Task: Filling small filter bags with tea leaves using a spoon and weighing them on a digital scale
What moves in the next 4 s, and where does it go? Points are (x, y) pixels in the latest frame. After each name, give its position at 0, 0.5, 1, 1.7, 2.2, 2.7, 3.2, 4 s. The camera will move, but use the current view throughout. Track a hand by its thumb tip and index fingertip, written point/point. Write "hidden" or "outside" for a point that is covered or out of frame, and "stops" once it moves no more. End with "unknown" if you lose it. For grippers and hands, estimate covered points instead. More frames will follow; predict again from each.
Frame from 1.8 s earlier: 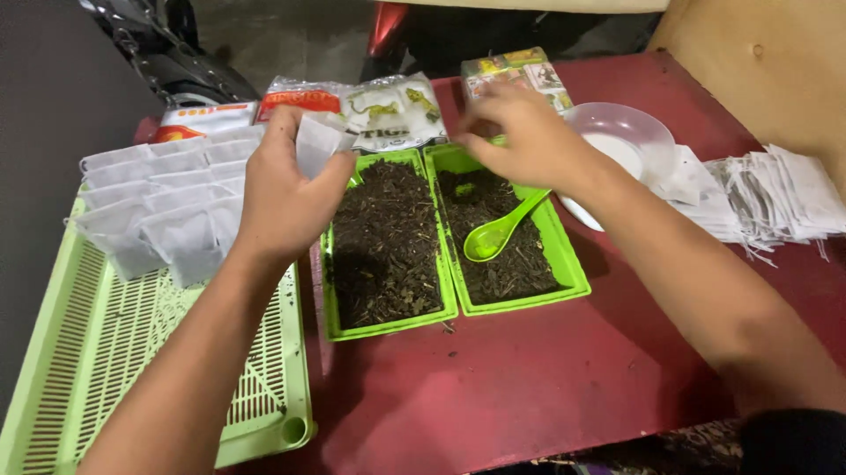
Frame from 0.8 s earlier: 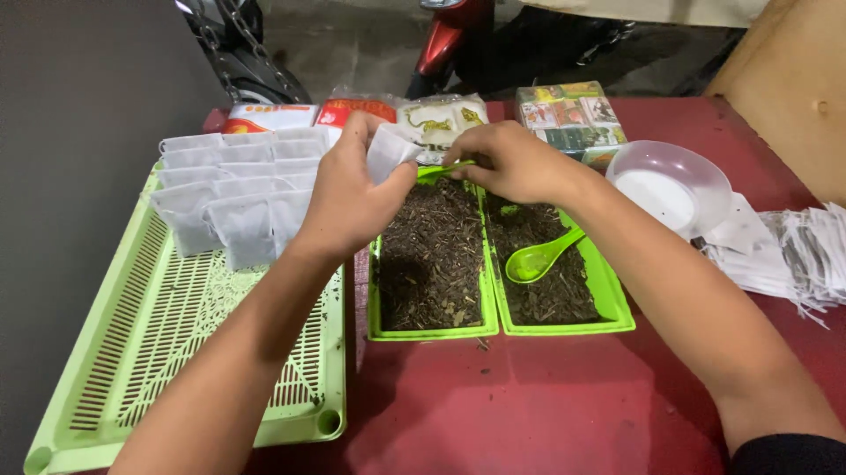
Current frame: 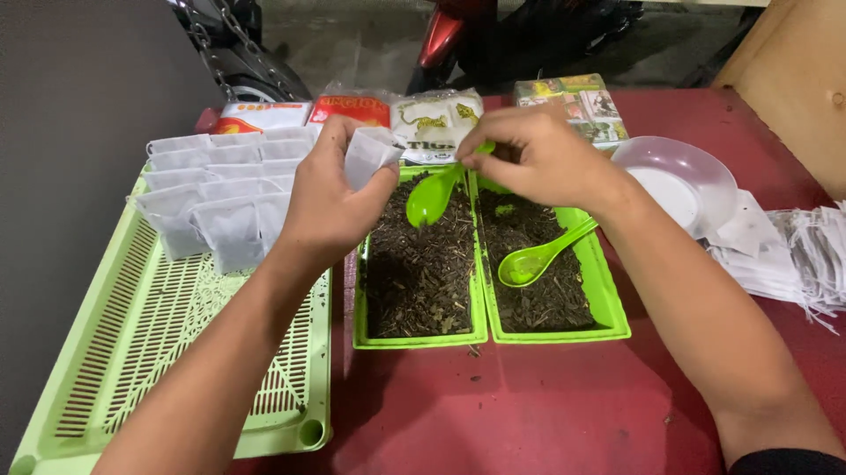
green plastic spoon: (442, 186) (424, 196) (466, 163) (442, 171) (418, 229) (433, 197) (424, 255) (431, 183)
right hand: (470, 157)/(458, 159) (446, 184)/(436, 183) (495, 151)/(482, 145) (466, 163)/(454, 163) (440, 226)/(435, 227) (457, 191)/(453, 195) (442, 246)/(426, 239) (464, 179)/(452, 179)

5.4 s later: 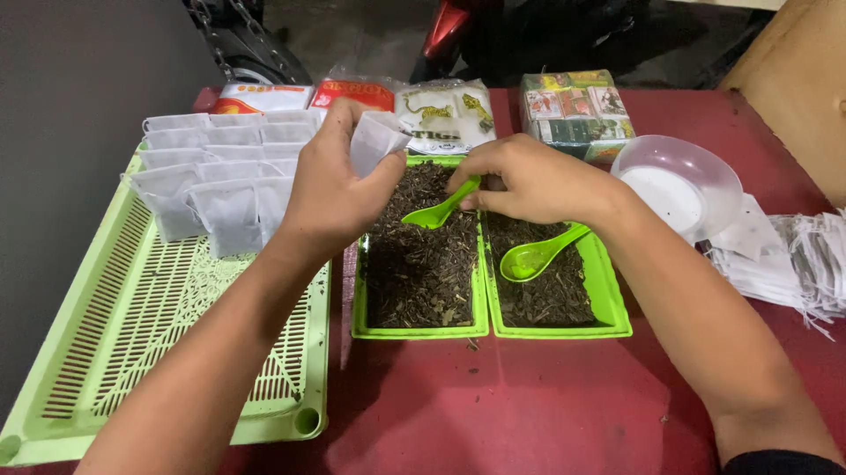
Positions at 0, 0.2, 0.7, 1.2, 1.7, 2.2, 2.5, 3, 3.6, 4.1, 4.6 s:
green plastic spoon: (444, 208) (444, 209) (446, 189) (434, 165) (434, 190) (439, 215) (449, 216) (442, 197) (441, 195) (422, 175) (428, 232)
right hand: (467, 200)/(452, 192) (467, 195)/(457, 193) (469, 171)/(459, 170) (464, 159)/(463, 167) (465, 193)/(457, 197) (464, 208)/(452, 213) (475, 203)/(464, 205) (463, 180)/(453, 176) (461, 171)/(455, 169) (458, 148)/(457, 156) (453, 196)/(454, 193)

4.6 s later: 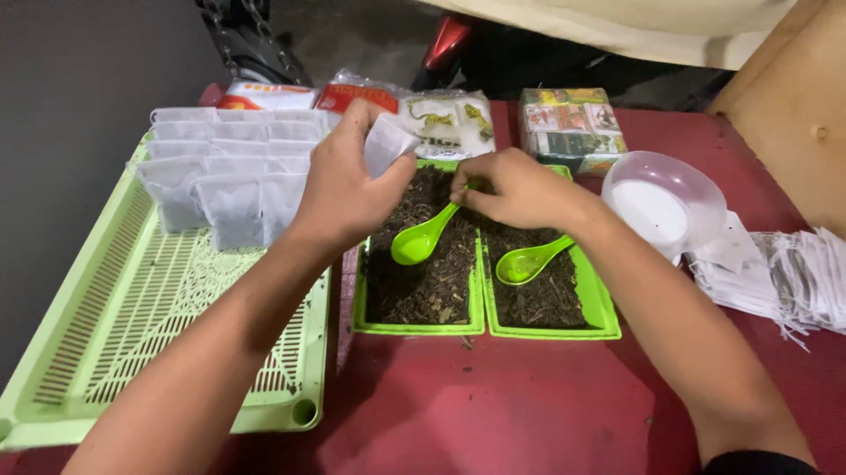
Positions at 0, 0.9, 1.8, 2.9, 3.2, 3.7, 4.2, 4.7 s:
white filter bag: (387, 144) (412, 165) (426, 183) (451, 216) (449, 215) (449, 214) (446, 209) (445, 207)
green plastic spoon: (430, 232) (437, 280) stops
green plastic spoon: (539, 256) (539, 256) (546, 265) (551, 236) (544, 250) (554, 273) (569, 224) (571, 234)
left hand: (405, 159)/(393, 136) (428, 186)/(416, 149) (445, 204)/(433, 168) (464, 238)/(465, 195) (463, 235)/(465, 193) (464, 232)/(462, 191) (464, 227)/(460, 185) (465, 224)/(460, 182)
right hand: (456, 198)/(456, 196) (573, 203)/(572, 181) (579, 260)/(582, 217) (575, 255)/(564, 242) (572, 267)/(561, 254) (579, 271)/(565, 262) (587, 239)/(579, 227) (591, 249)/(579, 235)

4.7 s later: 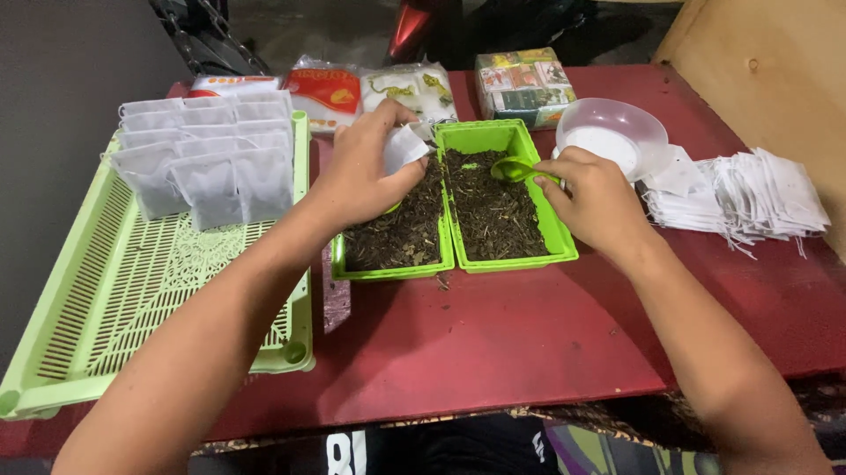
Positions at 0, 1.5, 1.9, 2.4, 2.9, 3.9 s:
green plastic spoon: (527, 172) (513, 206) (501, 204) (524, 184) (523, 199) (502, 207)
right hand: (545, 180)/(534, 170) (532, 188)/(527, 188) (516, 197)/(509, 193) (531, 182)/(528, 174) (533, 175)/(531, 183) (522, 193)/(516, 193)

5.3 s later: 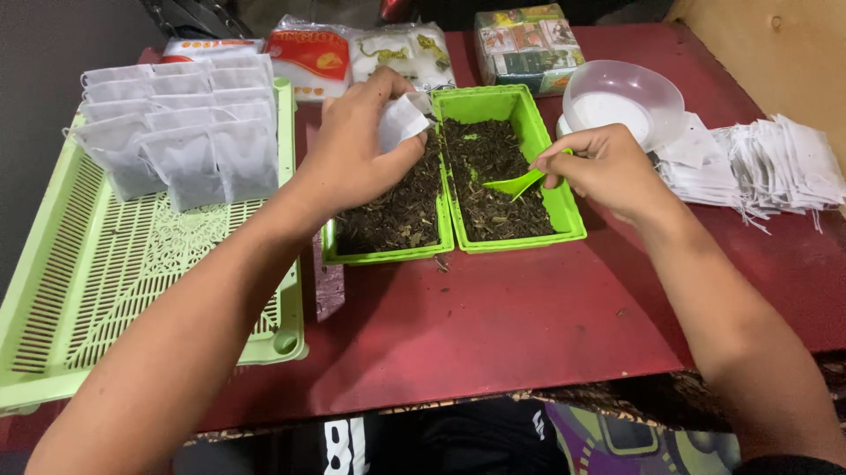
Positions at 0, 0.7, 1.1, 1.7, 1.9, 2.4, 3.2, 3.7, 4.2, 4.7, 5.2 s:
white filter bag: (403, 121) (403, 124) (401, 121) (399, 120) (401, 122) (403, 123) (411, 145) (420, 130) (433, 116) (447, 128) (464, 116)
green plastic spoon: (524, 181) (516, 160) (507, 180) (522, 142) (515, 157) (514, 178) (517, 176) (525, 162) (519, 174) stops
left hand: (420, 136)/(409, 100) (421, 138)/(410, 102) (421, 137)/(409, 104) (416, 138)/(407, 106) (418, 137)/(406, 105) (423, 141)/(409, 110) (399, 96)/(397, 116) (404, 93)/(396, 92) (404, 82)/(392, 82) (423, 101)/(411, 101) (426, 113)/(416, 113)
right hand: (544, 161)/(531, 164) (547, 150)/(538, 144) (534, 167)/(520, 162) (540, 143)/(533, 133) (535, 152)/(527, 148) (534, 162)/(524, 167) (536, 159)/(527, 165) (541, 145)/(536, 148) (540, 156)/(534, 153) (488, 144)/(490, 138) (496, 98)/(508, 110)

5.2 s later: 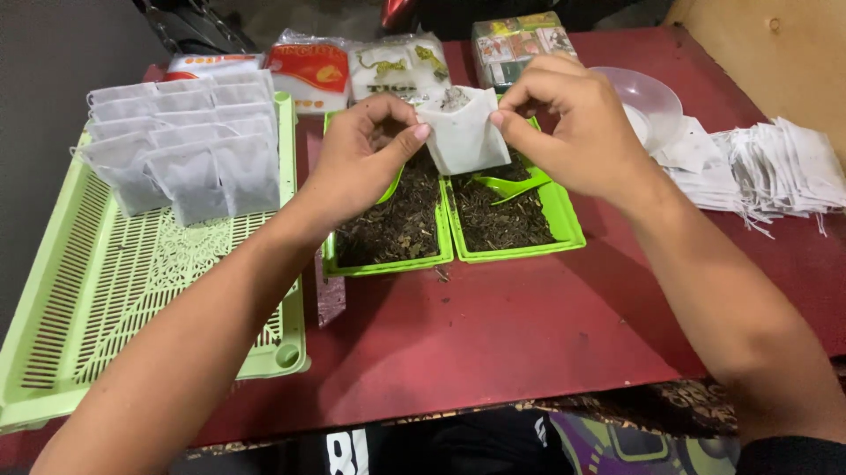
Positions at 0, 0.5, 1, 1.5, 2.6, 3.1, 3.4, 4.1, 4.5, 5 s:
white filter bag: (464, 132) (461, 136) (461, 148) (462, 149) (454, 141) (449, 142) stops
green plastic spoon: (520, 186) (520, 186) (520, 186) (520, 186) (531, 135) (530, 176) (528, 190) (534, 146) (540, 139) (548, 173)
right hand: (495, 114)/(507, 125) (499, 120)/(509, 131) (499, 140)/(508, 149) (535, 178)/(532, 154) (530, 143)/(529, 142) (552, 159)/(550, 161) (537, 175)/(533, 180) (563, 141)/(550, 127) (549, 136)/(539, 128) (558, 157)/(550, 158)

